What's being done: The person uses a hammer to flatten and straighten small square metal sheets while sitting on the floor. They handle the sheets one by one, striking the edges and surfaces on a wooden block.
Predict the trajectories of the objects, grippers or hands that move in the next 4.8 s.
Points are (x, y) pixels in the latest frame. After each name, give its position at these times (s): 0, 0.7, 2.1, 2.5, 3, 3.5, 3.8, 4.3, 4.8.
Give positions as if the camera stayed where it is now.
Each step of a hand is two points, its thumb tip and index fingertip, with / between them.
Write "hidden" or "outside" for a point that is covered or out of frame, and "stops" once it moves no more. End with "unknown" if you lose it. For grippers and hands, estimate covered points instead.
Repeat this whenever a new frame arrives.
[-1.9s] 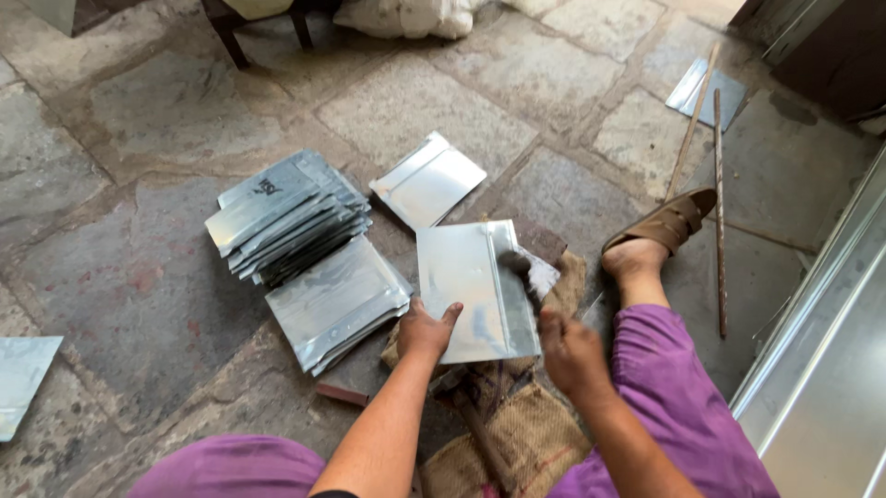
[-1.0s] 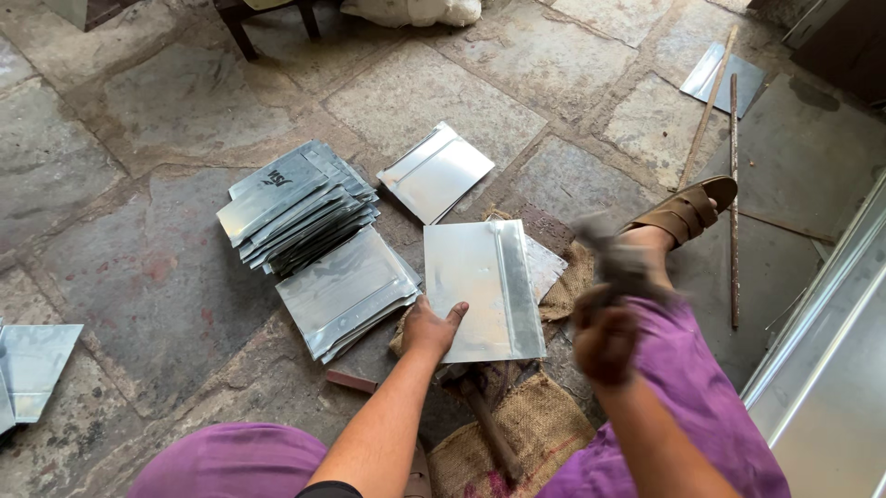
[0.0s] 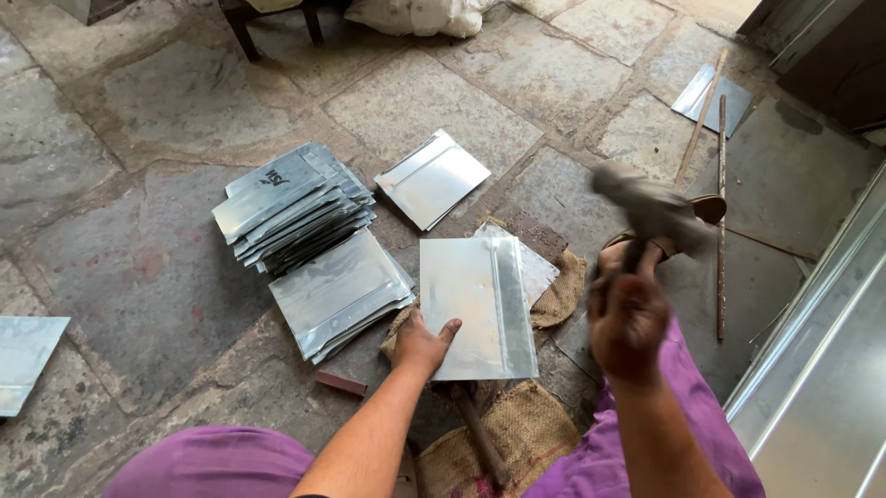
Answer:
ball-peen hammer: (642, 238) (663, 271) (520, 282) (596, 262) (524, 263) (608, 276) (667, 229) (581, 257) (696, 242)
square metal sheet with folded edge: (476, 307) (476, 316) (475, 324) (476, 330) (475, 331) (469, 320) (466, 321) (462, 321) (455, 300)
left hand: (461, 321)/(413, 311) (462, 330)/(414, 318) (459, 338)/(412, 323) (458, 344)/(411, 330) (458, 345)/(413, 332) (426, 322)/(421, 334) (436, 323)/(415, 322) (432, 321)/(422, 319) (423, 300)/(408, 302)
right hand: (622, 281)/(598, 292) (622, 308)/(598, 295) (533, 293)/(533, 305) (587, 282)/(571, 284) (529, 280)/(534, 294) (610, 279)/(592, 299) (642, 269)/(611, 271) (576, 269)/(564, 289) (669, 282)/(646, 291)

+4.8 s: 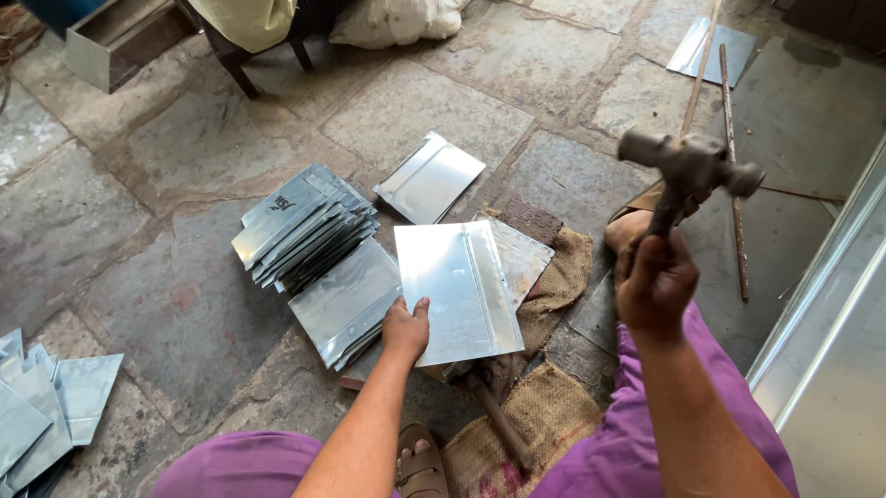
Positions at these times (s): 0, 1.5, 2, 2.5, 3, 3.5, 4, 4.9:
ball-peen hammer: (671, 201) (510, 266) (523, 275) (525, 291) (526, 301) (522, 309) (530, 314) (615, 305)
square metal sheet with folded edge: (457, 292) (447, 279) (443, 280) (444, 275) (442, 271) (433, 267) (434, 267) (471, 282)
left hand: (425, 296)/(413, 300) (417, 287)/(405, 291) (412, 291)/(402, 297) (413, 285)/(397, 295) (411, 283)/(400, 295) (407, 280)/(398, 291) (406, 276)/(390, 287) (415, 277)/(410, 251)
right hand: (649, 244)/(632, 256) (522, 296)/(526, 276) (535, 297)/(539, 284) (535, 317)/(540, 305) (537, 318)/(541, 299) (535, 326)/(539, 306) (544, 332)/(547, 310) (601, 307)/(601, 318)

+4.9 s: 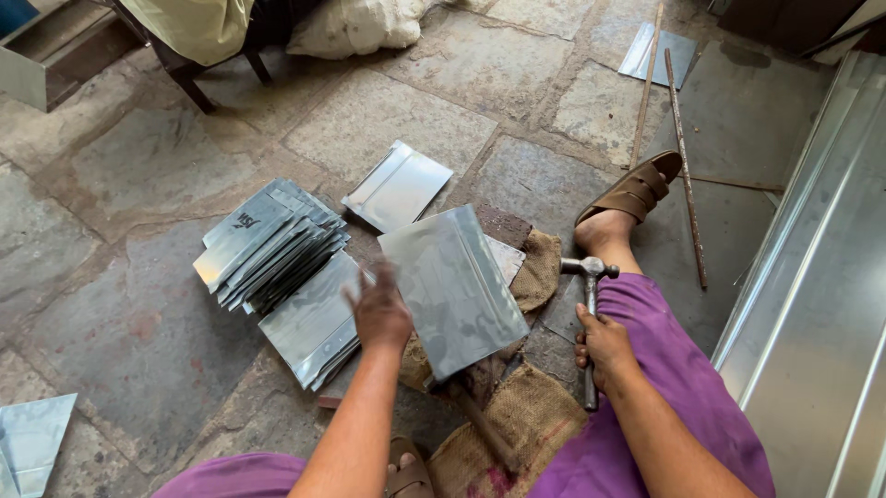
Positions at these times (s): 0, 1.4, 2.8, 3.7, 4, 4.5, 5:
ball-peen hammer: (591, 304) (527, 264) (694, 223) (503, 311) (646, 206) (522, 253) (515, 286)
square metal sheet with folded edge: (451, 289) (430, 267) (441, 279) (441, 281) (446, 284) (449, 292) (452, 294)
left hand: (394, 287)/(388, 261) (428, 285)/(383, 293) (437, 294)/(390, 293) (441, 299)/(387, 292) (442, 302)/(387, 290) (445, 304)/(390, 287) (444, 309)/(391, 292)
right hand: (579, 307)/(579, 318) (537, 313)/(538, 290) (605, 303)/(627, 270) (529, 339)/(528, 315) (606, 276)/(621, 248) (534, 306)/(542, 284) (529, 336)/(529, 311)

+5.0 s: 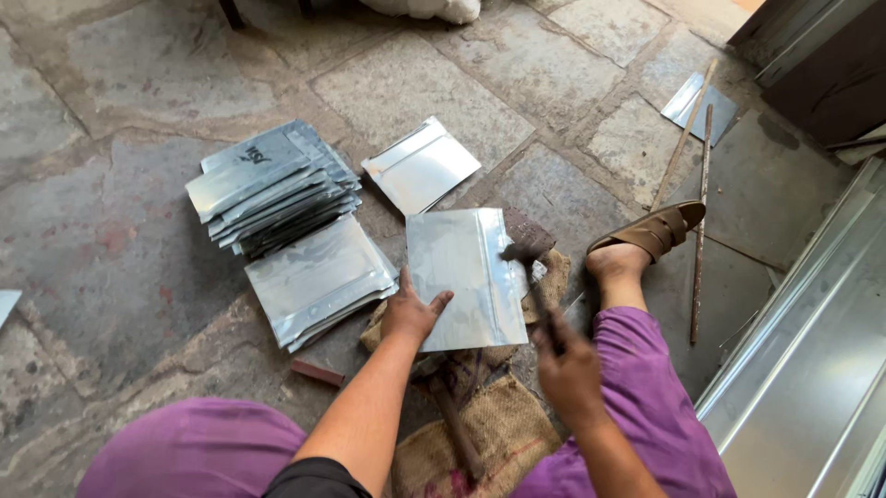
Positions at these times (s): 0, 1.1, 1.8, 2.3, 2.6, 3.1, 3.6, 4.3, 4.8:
ball-peen hammer: (537, 288) (584, 304) (518, 295) (630, 285) (587, 237) (519, 280) (584, 263) (512, 269) (508, 263)
square metal sheet with folded edge: (464, 279) (465, 285) (462, 286) (468, 290) (466, 294) stops
left hand: (453, 292)/(402, 261) (452, 301)/(399, 273) (453, 304)/(401, 274) (454, 307)/(403, 279) (453, 306)/(404, 275) (453, 308)/(402, 279) stops
right hand: (539, 340)/(543, 316) (530, 334)/(539, 307) (534, 323)/(542, 300) (577, 307)/(588, 287) (581, 282)/(596, 260) (531, 321)/(535, 305) (561, 292)/(565, 286) (534, 296)/(539, 274) (527, 287)/(533, 264)

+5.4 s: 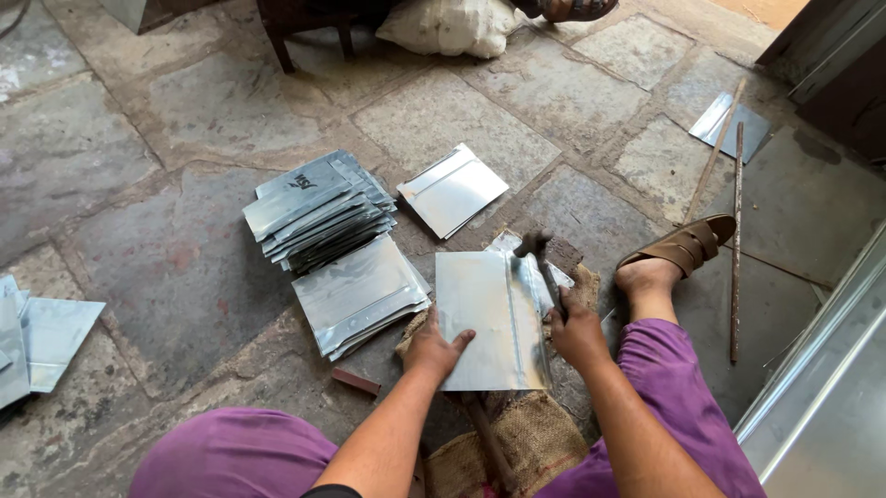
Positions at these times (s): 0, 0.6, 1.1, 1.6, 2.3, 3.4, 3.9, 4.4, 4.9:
ball-peen hammer: (547, 274) (537, 294) (538, 288) stops
square metal sheet with folded edge: (490, 321) (369, 250) outside stops
square metal sheet with folded edge: (359, 293) (359, 293) (359, 293) (359, 293) (355, 261) (473, 270) (516, 270) (526, 294) (505, 310)
left hand: (474, 334)/(430, 308) (320, 252)/(324, 259) (295, 234)/(279, 239) (366, 314)/(365, 319) (367, 319)/(366, 316) (484, 273)/(479, 273) (544, 302)/(534, 302) (452, 290)/(447, 314) (418, 280)/(418, 298)
right hand: (553, 307)/(562, 281) (537, 318)/(550, 300) unknown

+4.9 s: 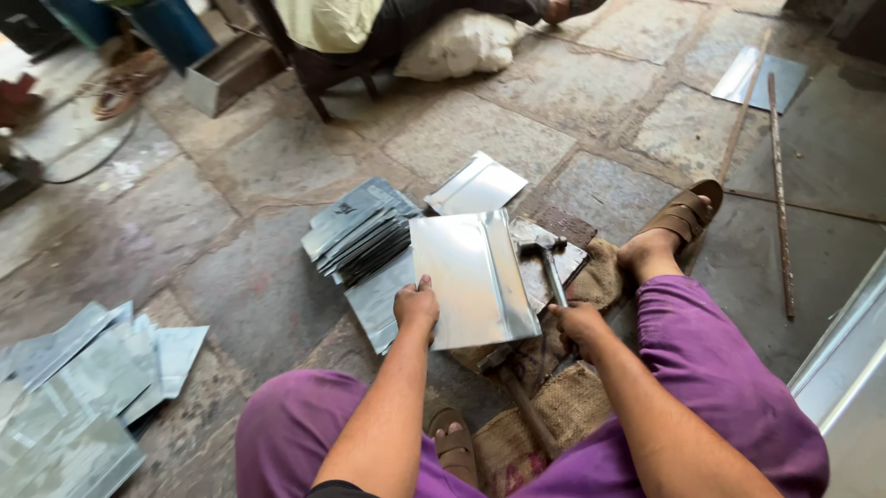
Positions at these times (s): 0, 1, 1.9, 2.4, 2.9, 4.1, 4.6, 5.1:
ball-peen hammer: (552, 274) (606, 233) (550, 307) (572, 298) (747, 330) (746, 266) (603, 246) (555, 302)
square metal sheet with folded edge: (472, 279) (465, 311) (435, 245) (435, 234) (438, 237) (434, 248) (435, 253) (434, 257)
left hand: (425, 275)/(429, 292) (424, 293)/(428, 303) (467, 273)/(437, 271) (467, 271)/(436, 271) (470, 275)/(439, 273) (472, 290)/(441, 287) (469, 296)/(439, 291) (475, 299)/(446, 292)
right hand: (551, 305)/(555, 314) (594, 324)/(598, 319) (565, 339)/(575, 353) (568, 331)/(579, 339) (676, 323)/(661, 298) (715, 296)/(688, 293) (608, 300)/(608, 319) (578, 320)/(586, 328)

